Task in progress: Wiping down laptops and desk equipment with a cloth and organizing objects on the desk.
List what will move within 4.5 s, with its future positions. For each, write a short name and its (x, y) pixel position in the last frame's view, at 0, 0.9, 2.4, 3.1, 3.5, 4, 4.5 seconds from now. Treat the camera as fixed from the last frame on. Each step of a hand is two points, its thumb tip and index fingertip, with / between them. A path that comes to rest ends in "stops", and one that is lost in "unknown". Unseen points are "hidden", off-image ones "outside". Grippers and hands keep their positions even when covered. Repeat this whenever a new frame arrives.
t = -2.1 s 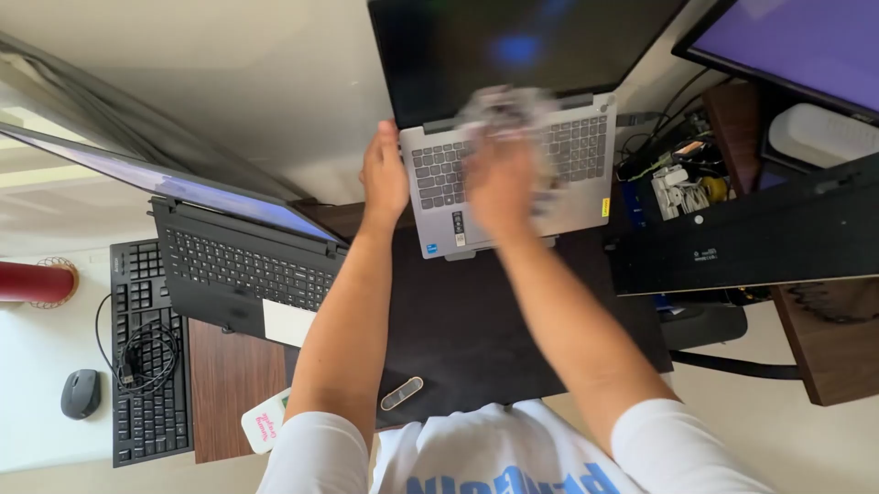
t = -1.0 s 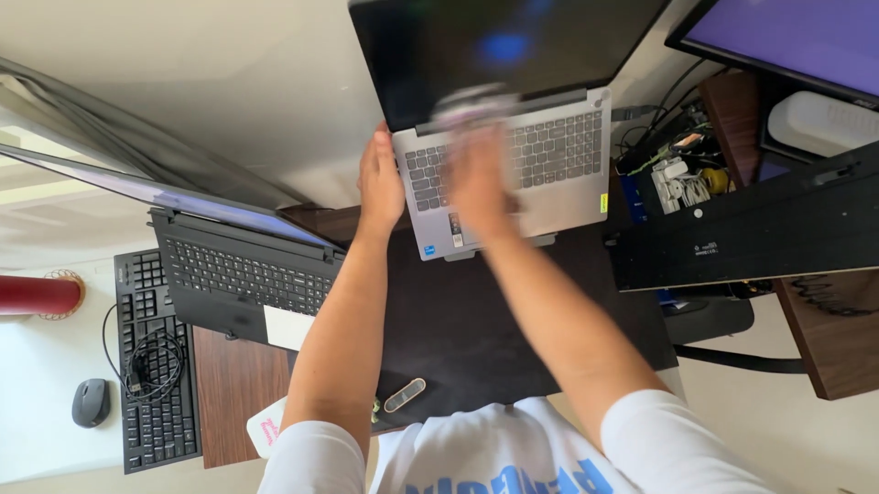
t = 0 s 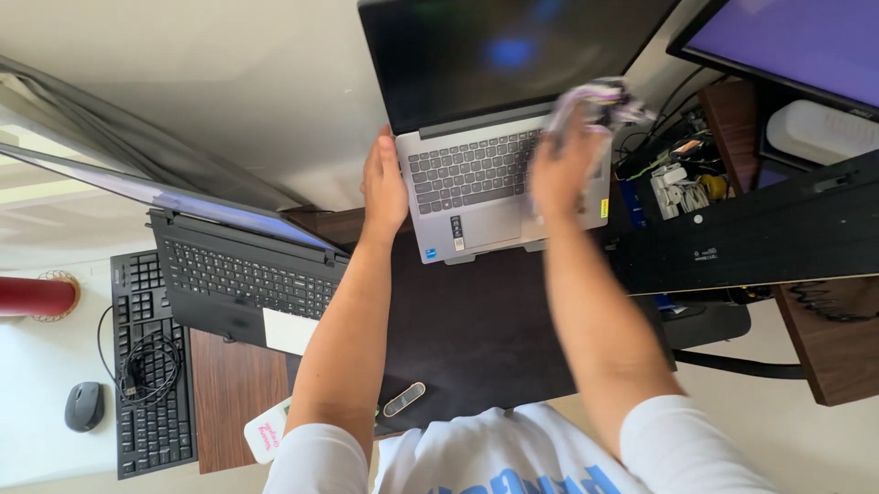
grey and purple striped cloth: (588, 126) (444, 139) (427, 180) (478, 205) (448, 173) (454, 145) (562, 56)
left hand: (383, 136)/(391, 123) (378, 138)/(385, 124) (379, 136)/(385, 121) (378, 128)/(384, 117) (380, 125)/(384, 115) (382, 124)/(390, 118) (364, 95)/(368, 68)
right hand: (543, 139)/(571, 100) (459, 181)/(450, 141) (422, 235)/(419, 201) (491, 241)/(497, 212) (424, 214)/(407, 195) (454, 187)/(443, 163) (516, 81)/(576, 67)

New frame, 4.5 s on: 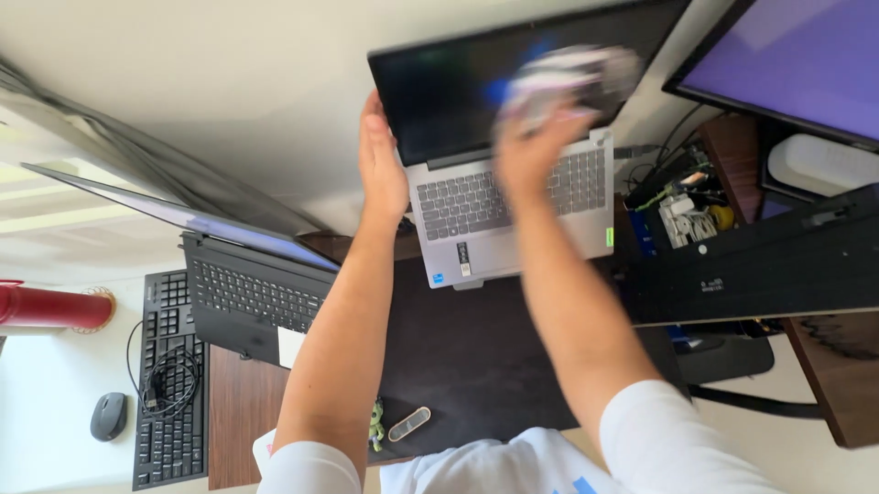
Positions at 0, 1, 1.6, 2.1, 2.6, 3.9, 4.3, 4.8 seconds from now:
grey and purple striped cloth: (566, 85) (625, 22) (570, 41) (406, 82) (455, 80) (414, 169) (561, 143) (588, 141)
left hand: (369, 118)/(377, 90) (339, 111)/(370, 75) (335, 114)/(373, 81) (341, 125)/(373, 90) (339, 123)/(376, 87) (370, 144)/(401, 156) (368, 146)/(395, 147) (370, 146)/(392, 145)
right hand: (520, 108)/(579, 96) (630, 29)/outside (552, 67)/(603, 31) (416, 113)/(412, 76) (438, 132)/(437, 105) (426, 204)/(410, 186) (532, 168)/(542, 138) (573, 152)/(593, 123)

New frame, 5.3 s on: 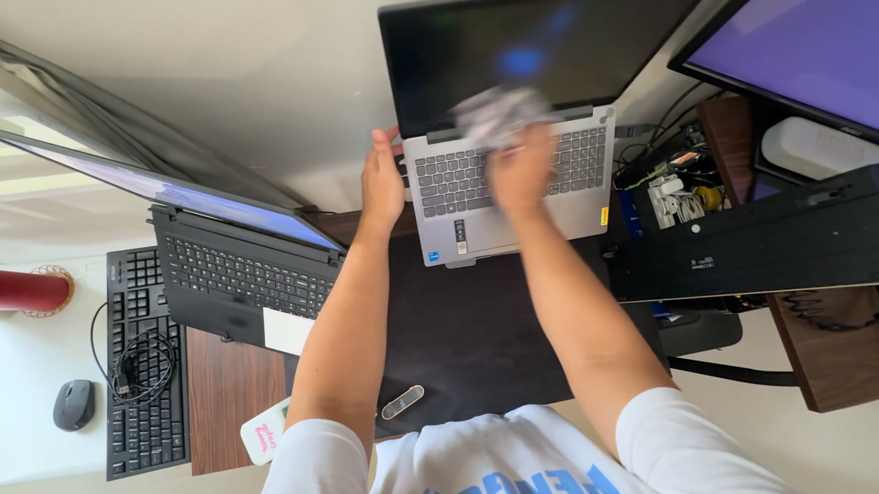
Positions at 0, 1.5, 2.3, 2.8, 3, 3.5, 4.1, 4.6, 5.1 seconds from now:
grey and purple striped cloth: (503, 119) (419, 154) (591, 137) (558, 188) (502, 208) (563, 138) (588, 265) (591, 228) (596, 190)
left hand: (375, 132)/(397, 129) (369, 130)/(390, 113) (394, 165)/(377, 144) (381, 217)/(393, 206) (382, 217)/(401, 206) (388, 218)/(406, 207) (408, 270)/(405, 254) (445, 346)/(431, 309) (450, 342)/(432, 306)
right hand: (503, 147)/(519, 118) (435, 206)/(424, 172) (553, 164)/(577, 139) (548, 218)/(562, 201) (487, 238)/(492, 217) (521, 172)/(536, 144) (573, 281)/(593, 257) (551, 229)/(557, 216) (543, 194)/(555, 176)

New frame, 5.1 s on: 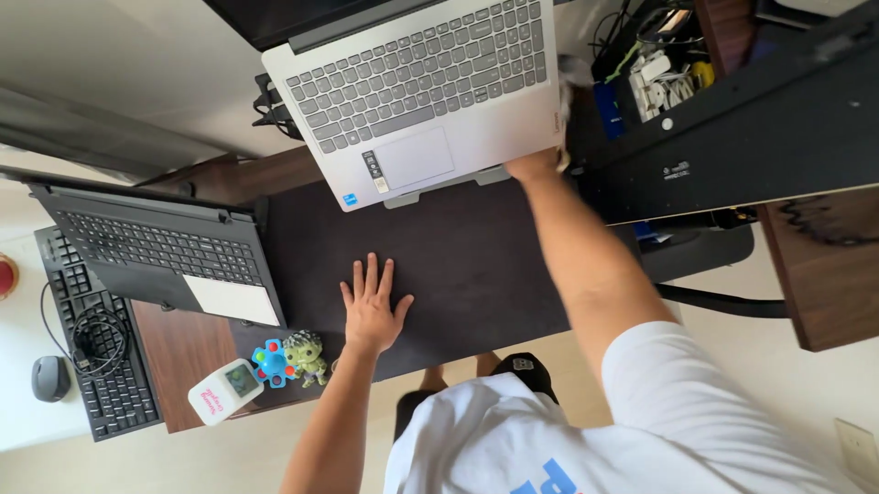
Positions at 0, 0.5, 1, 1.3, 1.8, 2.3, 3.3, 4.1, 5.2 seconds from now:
grey and purple striped cloth: (569, 110) (400, 206) (406, 214) (410, 219) (543, 188) (512, 195) (524, 187) (398, 248) (550, 198)
left hand: (410, 298)/(389, 260) (406, 289)/(383, 254) (396, 292)/(364, 249) (396, 288)/(360, 245) (381, 279)/(351, 244) (381, 281)/(349, 245) (380, 280)/(348, 243) (370, 278)/(348, 244) (367, 279)/(348, 244)
right hand: (507, 122)/(522, 100) (421, 217)/(405, 204) (442, 182)/(448, 172) (447, 235)/(433, 215) (539, 190)/(527, 192) (452, 178)/(459, 164) (477, 190)/(473, 170) (429, 270)/(434, 253) (534, 215)/(565, 191)

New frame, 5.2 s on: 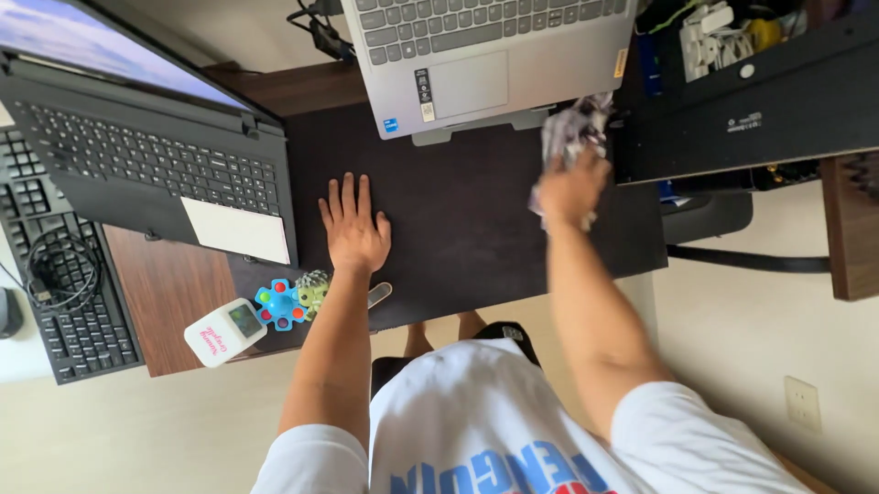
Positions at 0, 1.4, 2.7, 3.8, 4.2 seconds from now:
grey and purple striped cloth: (573, 144) (335, 105) (346, 109) (359, 174) (345, 127)
left hand: (379, 216)/(361, 177) (385, 230)/(361, 193) (382, 235)/(363, 196) (366, 232)/(363, 229) (383, 237)/(354, 201)
right hand: (554, 161)/(589, 138) (358, 145)/(317, 114) (381, 144)/(338, 110) (346, 190)/(324, 179) (367, 161)/(342, 128)

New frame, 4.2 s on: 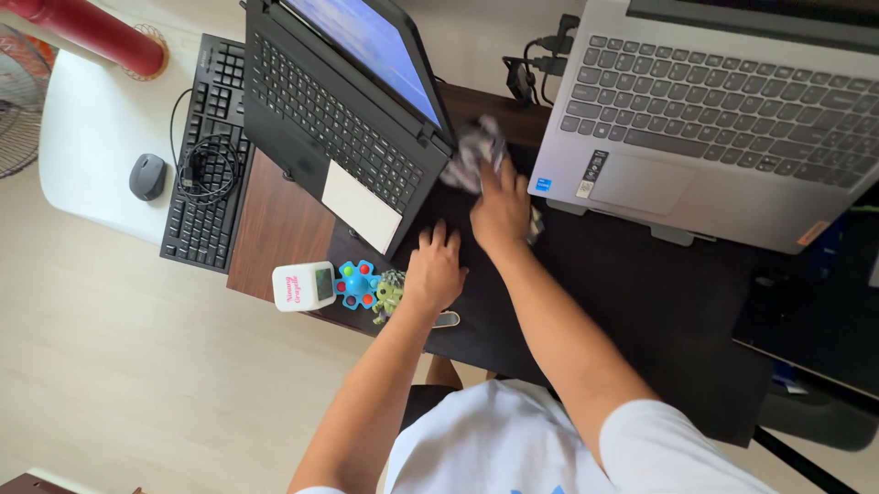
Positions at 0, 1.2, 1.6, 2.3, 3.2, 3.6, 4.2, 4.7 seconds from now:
grey and purple striped cloth: (482, 162) hidden hidden (482, 215) (665, 278) (541, 252) (712, 296) (465, 247)
left hand: (463, 274)/(455, 230) (466, 267)/(457, 227) (464, 265)/(454, 226) (439, 274)/(437, 261) (452, 280)/(456, 243) (443, 275)/(453, 245) (442, 274)/(452, 243) (468, 278)/(463, 231)
right hand: (485, 200)/(479, 162) (405, 76)/(409, 61) (409, 103)/(415, 80) (442, 232)/(422, 218) (615, 218)/(615, 195) (568, 279)/(580, 261) (686, 317)/(705, 278) (472, 277)/(468, 253)

